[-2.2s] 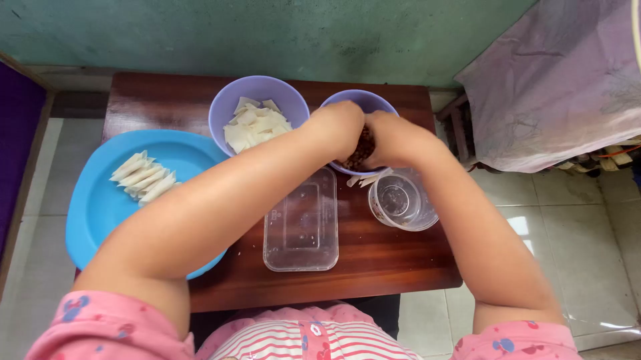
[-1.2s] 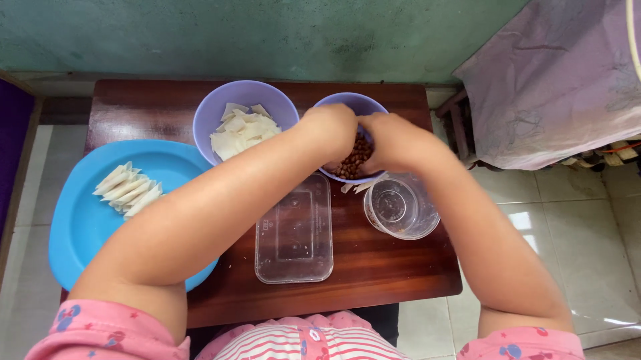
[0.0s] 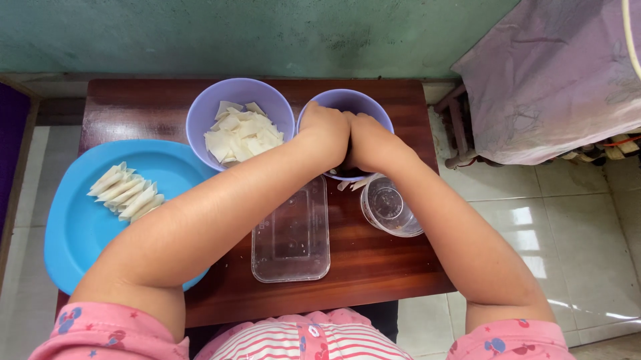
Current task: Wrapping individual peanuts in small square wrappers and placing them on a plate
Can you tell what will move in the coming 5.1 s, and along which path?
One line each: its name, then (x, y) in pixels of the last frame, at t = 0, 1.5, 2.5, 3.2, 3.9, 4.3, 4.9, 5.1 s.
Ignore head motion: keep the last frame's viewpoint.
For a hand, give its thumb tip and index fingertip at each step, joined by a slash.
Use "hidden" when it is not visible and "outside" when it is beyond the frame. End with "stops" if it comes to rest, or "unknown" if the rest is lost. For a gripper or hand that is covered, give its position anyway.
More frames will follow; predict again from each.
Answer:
small white square pastry wrapper: hidden hidden hidden hidden hidden hidden (236, 117) (254, 160)
left hand: (332, 140)/(340, 125) (324, 152)/(319, 137) (324, 122)/(322, 126) (254, 120)/(253, 116) (218, 147)/(226, 141) (217, 153)/(212, 140) (226, 116)/(226, 121) (243, 167)/(251, 164)
right hand: (339, 166)/(339, 133) (354, 153)/(349, 126) (359, 133)/(348, 118) (341, 139)/(336, 129) (266, 146)/(261, 143) (250, 161)/(241, 145) (244, 142)/(232, 109) (264, 167)/(261, 159)

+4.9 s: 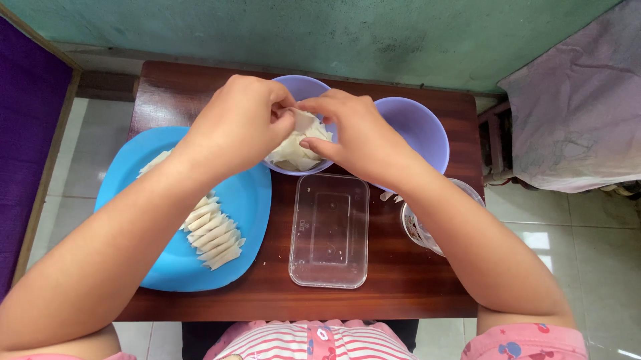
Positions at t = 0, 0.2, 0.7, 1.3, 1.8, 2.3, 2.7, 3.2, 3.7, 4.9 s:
small white square pastry wrapper: (301, 120) (325, 167) (349, 245) (343, 238) (341, 238) (333, 234) (330, 231) (333, 236) stops
left hand: (291, 117)/(288, 122) (315, 176)/(322, 173) (342, 250)/(343, 239) (321, 250)/(333, 253) (335, 258)/(340, 257) (325, 248)/(333, 235) (327, 247)/(330, 227) (328, 249)/(332, 233) (335, 252)/(333, 241) (364, 145)/(368, 145)
right hand: (308, 146)/(300, 112) (334, 177)/(333, 169) (359, 247)/(360, 236) (361, 246)/(351, 246) (354, 245)/(345, 240) (341, 249)/(345, 238) (341, 247)/(345, 232) (339, 252)/(339, 229) (346, 255)/(343, 243) (386, 164)/(387, 159)

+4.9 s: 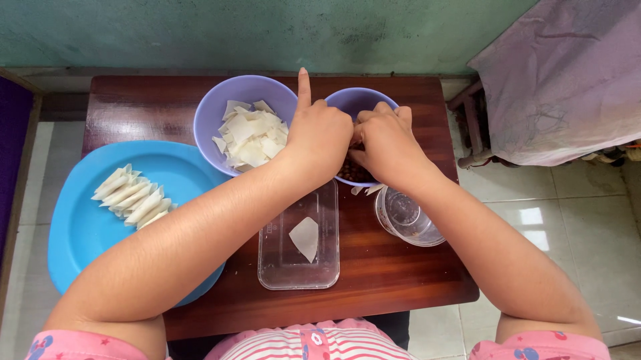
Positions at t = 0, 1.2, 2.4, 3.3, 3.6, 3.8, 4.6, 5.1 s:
left hand: (327, 139)/(332, 139) (300, 260)/(298, 246) (294, 253)/(293, 246) (296, 254)/(293, 251) stops
right hand: (352, 157)/(353, 151) (309, 253)/(306, 249) (301, 261)/(298, 253) (301, 259)/(298, 252) (302, 259)/(298, 254) (302, 258)/(299, 253) (303, 255)/(299, 251) (304, 253)/(301, 249)

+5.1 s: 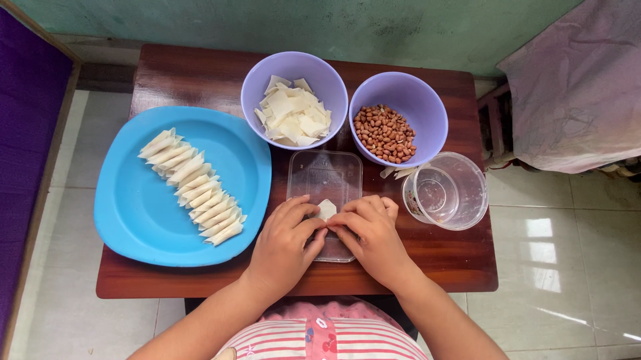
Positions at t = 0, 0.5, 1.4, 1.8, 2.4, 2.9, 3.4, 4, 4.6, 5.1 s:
right hand: (332, 226)/(330, 222) (331, 228)/(331, 223) (332, 224)/(333, 222) (330, 222)/(330, 221) (330, 222)/(330, 220) (330, 219)/(332, 216) (330, 219)/(332, 217) (410, 208)/(412, 199) (418, 203)/(432, 215) (354, 223)/(337, 211)

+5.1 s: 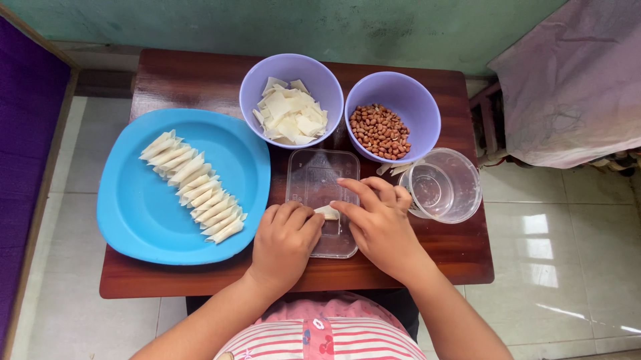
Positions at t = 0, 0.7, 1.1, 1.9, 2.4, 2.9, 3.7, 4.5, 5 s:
right hand: (351, 218)/(335, 206) (343, 216)/(328, 212) (349, 213)/(337, 212) (429, 192)/(431, 205) (358, 223)/(343, 209) (344, 227)/(330, 214) (344, 221)/(334, 209) (327, 219)/(332, 215) (330, 218)/(336, 216)

